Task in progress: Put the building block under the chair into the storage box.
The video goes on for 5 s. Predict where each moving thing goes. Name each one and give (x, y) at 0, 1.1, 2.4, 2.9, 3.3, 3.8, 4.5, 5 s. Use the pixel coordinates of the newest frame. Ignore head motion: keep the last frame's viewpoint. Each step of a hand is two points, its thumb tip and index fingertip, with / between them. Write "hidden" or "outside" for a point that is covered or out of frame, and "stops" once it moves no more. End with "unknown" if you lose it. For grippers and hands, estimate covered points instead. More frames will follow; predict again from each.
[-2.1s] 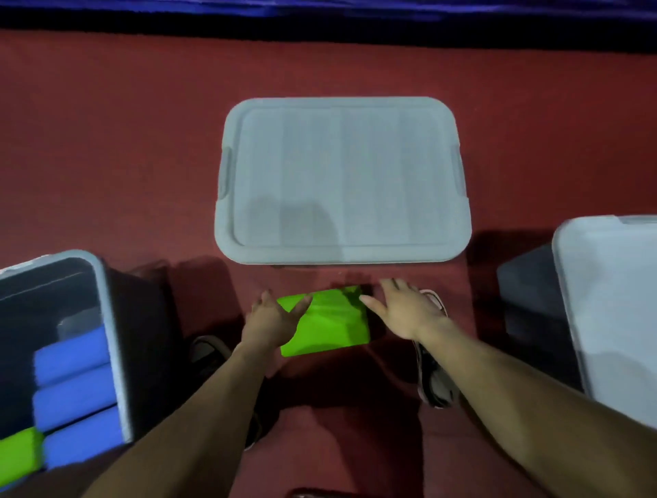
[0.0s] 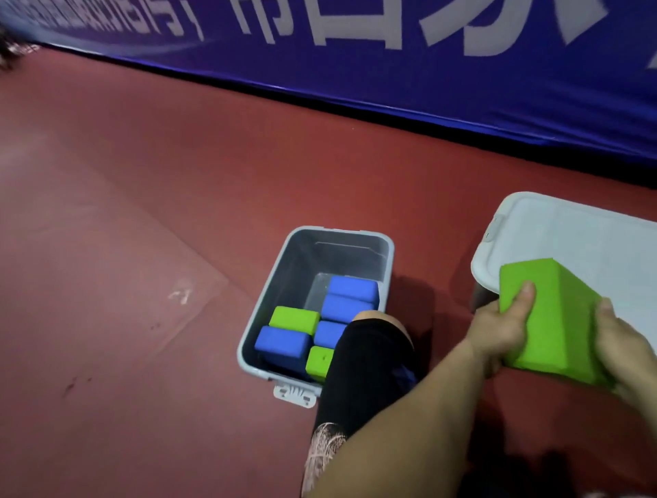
green foam block: (554, 320) (534, 286) outside outside outside (629, 407) (583, 417) (553, 433)
right hand: (583, 272)/(573, 296) (582, 255)/(552, 275) outside outside outside outside/(654, 400) (576, 454)/(561, 461) (570, 451)/(547, 455)

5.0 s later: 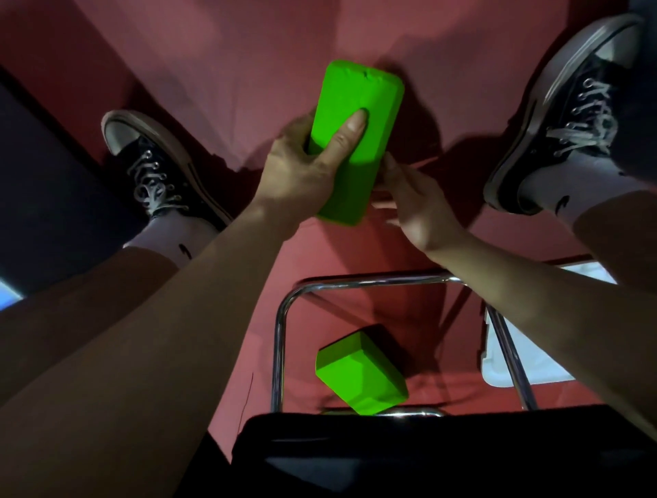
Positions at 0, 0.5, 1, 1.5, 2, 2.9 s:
green foam block: (354, 142) (326, 200) (282, 161) hidden hidden outside
left hand: (358, 118)/(353, 129) (329, 177)/(325, 190) (280, 124)/(289, 146) unknown
right hand: (381, 157)/(363, 177) (358, 205)/(354, 209) (314, 130)/(303, 158) unknown

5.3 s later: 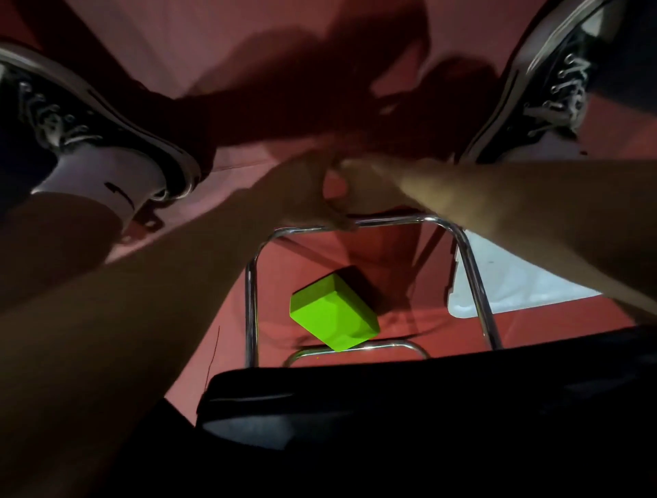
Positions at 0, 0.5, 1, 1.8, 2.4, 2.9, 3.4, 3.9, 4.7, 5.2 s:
green foam block: (334, 312) (334, 312) (333, 307) (347, 309) (303, 223) (78, 216) hidden hidden outside outside
left hand: (355, 233)/(343, 153) (344, 297)/(333, 233) (325, 324)/(314, 277) (327, 286)/(321, 274) (276, 205)/(246, 161) unknown

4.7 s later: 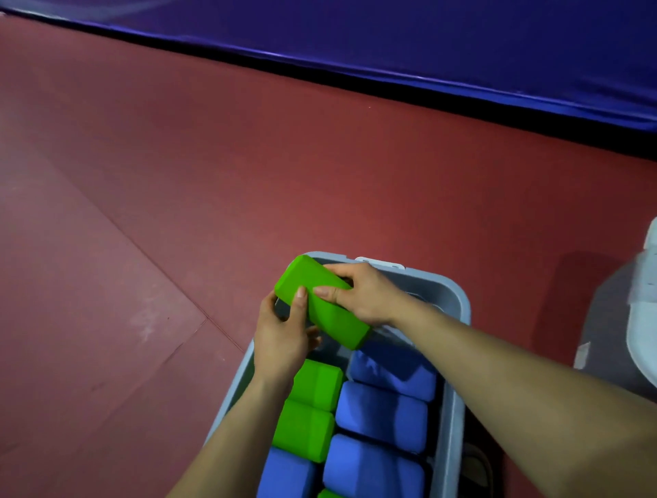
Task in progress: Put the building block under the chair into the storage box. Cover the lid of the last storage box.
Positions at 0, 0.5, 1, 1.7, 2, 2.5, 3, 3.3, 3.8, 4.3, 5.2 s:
green foam block: (323, 302) (309, 340) (312, 347) (324, 351) (324, 351) hidden hidden hidden hidden hidden hidden
left hand: (303, 286)/(301, 293) (291, 330)/(269, 330) (304, 335)/(260, 301) (347, 380)/(274, 318) outside/(624, 315) unknown
right hand: (314, 289)/(313, 281) (289, 326)/(300, 315) (306, 330)/(313, 328) (429, 386)/(424, 320) outside unknown

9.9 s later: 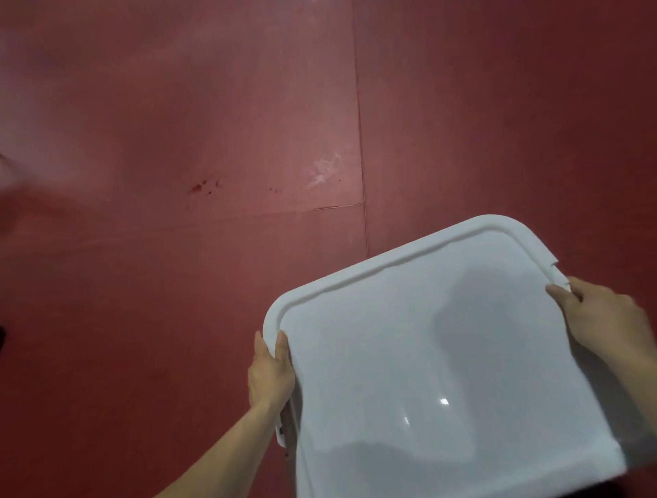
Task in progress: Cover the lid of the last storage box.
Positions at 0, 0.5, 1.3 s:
left hand: (280, 334)/(258, 332) (287, 327)/(265, 329) (280, 343)/(269, 362)
right hand: (555, 285)/(566, 292) (539, 275)/(583, 281) (543, 287)/(576, 299)

